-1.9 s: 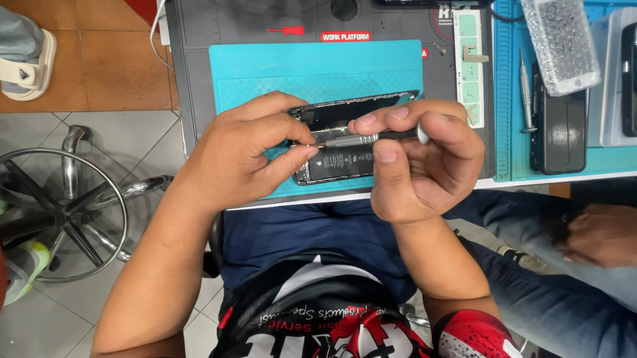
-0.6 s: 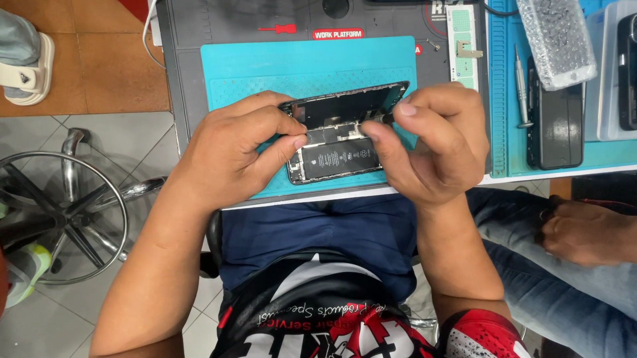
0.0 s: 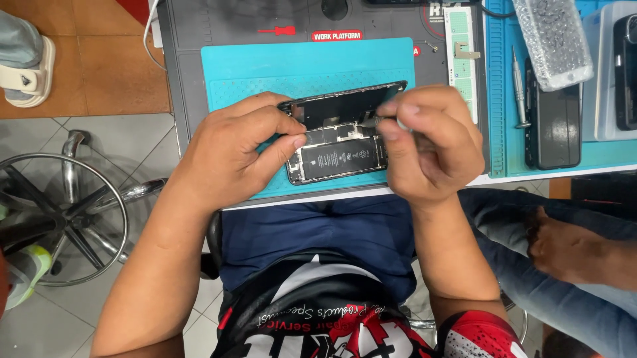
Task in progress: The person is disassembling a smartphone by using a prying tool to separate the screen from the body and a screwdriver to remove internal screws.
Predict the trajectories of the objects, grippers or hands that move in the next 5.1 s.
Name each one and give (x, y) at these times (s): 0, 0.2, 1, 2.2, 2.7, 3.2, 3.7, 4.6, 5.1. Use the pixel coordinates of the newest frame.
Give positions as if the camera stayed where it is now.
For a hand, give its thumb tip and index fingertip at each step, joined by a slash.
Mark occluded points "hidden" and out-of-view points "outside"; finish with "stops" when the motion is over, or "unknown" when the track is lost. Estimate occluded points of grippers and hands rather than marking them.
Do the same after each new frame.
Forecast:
precision screwdriver with black grip: (384, 122) (384, 119) (391, 117) (405, 121) (360, 139) (385, 134) (402, 120) (387, 129) (386, 127)
right hand: (390, 122)/(404, 113) (372, 134)/(404, 110) (406, 118)/(423, 100) (419, 128)/(463, 100) (376, 147)/(416, 126) (398, 141)/(451, 120) (407, 120)/(439, 108) (398, 131)/(411, 118) (393, 127)/(402, 118)

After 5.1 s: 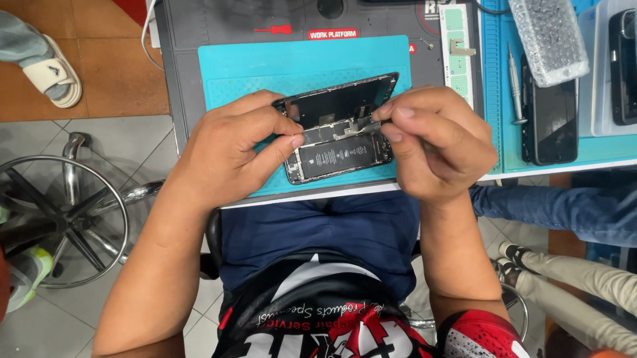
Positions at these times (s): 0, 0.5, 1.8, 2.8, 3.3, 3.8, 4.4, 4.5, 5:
precision screwdriver with black grip: (381, 122) (389, 123) (386, 122) (357, 137) (350, 138) (387, 137) (375, 148) (375, 147) (375, 153)
small metal connector bracket: hidden hidden hidden hidden hidden (352, 129) (350, 149) (349, 150) (345, 153)
right hand: (389, 122)/(396, 114) (405, 128)/(409, 112) (397, 127)/(421, 111) (365, 144)/(413, 133) (359, 143)/(404, 135) (391, 148)/(367, 127) (359, 145)/(354, 138) (358, 143)/(354, 135) (357, 155)/(362, 158)

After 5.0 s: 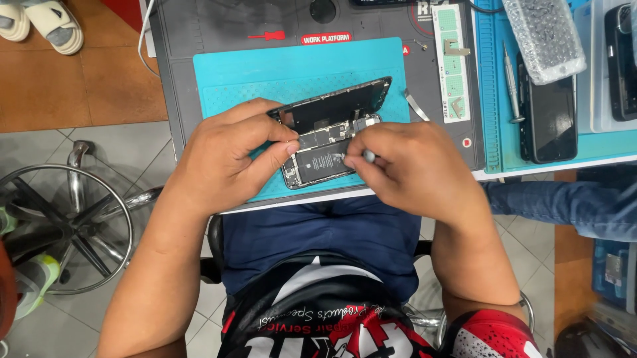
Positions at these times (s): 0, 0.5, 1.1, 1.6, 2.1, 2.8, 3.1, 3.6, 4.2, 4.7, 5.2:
opened black smartphone: (330, 136) (338, 141) (339, 142) (342, 151) (345, 152) (342, 150) (343, 150) (343, 150) (342, 150) (337, 149) (325, 140)
precision screwdriver with black grip: (369, 156) (402, 38) (421, 113) (410, 150) (412, 156) (411, 156) (412, 156) (413, 156) (413, 155) (409, 150) (473, 132)
small metal connector bracket: (339, 157) (374, 49) stops
left hand: (293, 144)/(293, 141) (295, 156)/(294, 151) (295, 156)/(298, 153) (314, 87)/(308, 90) (347, 41)/(349, 50) (331, 43)/(336, 56) (344, 40)/(355, 46) (337, 47)/(337, 61) (332, 40)/(362, 36) (292, 140)/(307, 117) (280, 118)/(299, 97)
right hand: (351, 158)/(356, 161) (399, 50)/(389, 46) (387, 105)/(385, 85) (391, 126)/(388, 114) (391, 131)/(390, 121) (390, 129)/(388, 121) (391, 129)/(389, 120) (391, 129)/(390, 120) (391, 130)/(388, 120) (387, 128)/(386, 115) (499, 128)/(537, 85)

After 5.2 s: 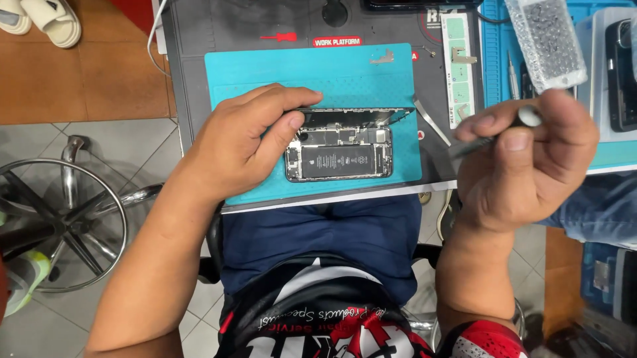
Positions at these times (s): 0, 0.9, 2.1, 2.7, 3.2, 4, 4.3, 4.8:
precision screwdriver with black grip: (488, 139) (348, 139) (317, 139) (315, 140) (305, 151) (309, 151) (309, 147) (313, 146)
right hand: (514, 136)/(554, 96) (345, 150)/(382, 134) (312, 150)/(335, 134) (309, 151)/(333, 135) (296, 163)/(319, 148) (321, 158)/(311, 158) (312, 149)/(316, 145) (303, 162)/(325, 141)

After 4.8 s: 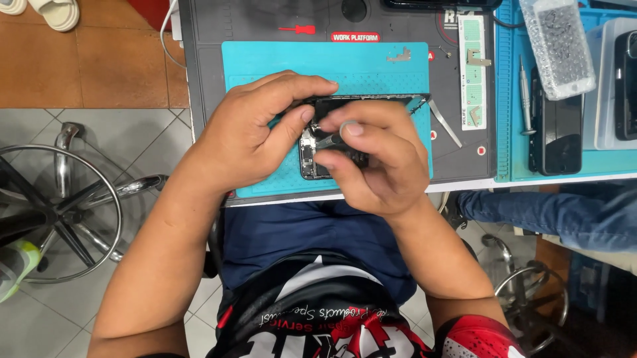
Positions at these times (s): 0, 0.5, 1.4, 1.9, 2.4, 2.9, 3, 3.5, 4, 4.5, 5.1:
precision screwdriver with black grip: (336, 138) (340, 134) (383, 134) (348, 139) (328, 133) (326, 133) (326, 132) (314, 131) (319, 131) (317, 133) (327, 129)
left hand: (307, 110)/(332, 86) (298, 113)/(319, 120) (315, 142)/(318, 130) (314, 122)/(308, 122) (307, 115)/(300, 112) (308, 116)/(300, 113) (308, 116)/(300, 113) (308, 114)/(299, 113) (308, 114)/(301, 114) (313, 112)/(303, 112) (308, 114)/(303, 112)
right hand: (323, 154)/(352, 133) (351, 140)/(367, 123) (404, 140)/(445, 129) (354, 144)/(378, 139) (334, 139)/(348, 129) (332, 136)/(342, 126) (330, 135)/(342, 126) (308, 135)/(322, 128) (325, 130)/(329, 127) (321, 142)/(333, 123) (332, 139)/(348, 120)

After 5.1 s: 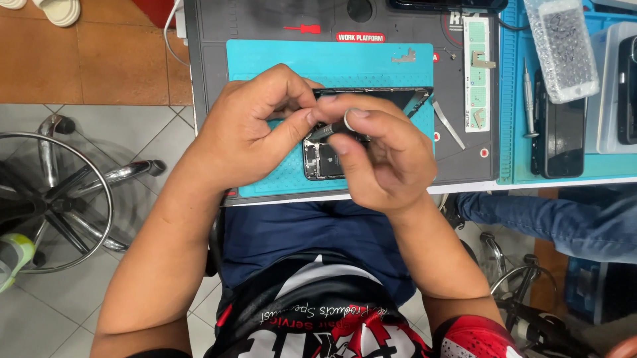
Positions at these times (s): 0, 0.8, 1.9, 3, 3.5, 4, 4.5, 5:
precision screwdriver with black grip: (333, 128) (354, 127) (401, 117) (352, 118) (329, 125) (332, 124) (338, 126) (344, 119)
left hand: (313, 114)/(309, 112) (313, 117)/(308, 111) (324, 129)/(318, 125) (316, 122)/(312, 117) stops
right hand: (338, 138)/(356, 120) (364, 134)/(390, 115) (416, 121)/(470, 105) (356, 123)/(377, 109) (339, 117)/(335, 110) (349, 126)/(344, 114) (342, 126)/(357, 119) (349, 125)/(361, 104)

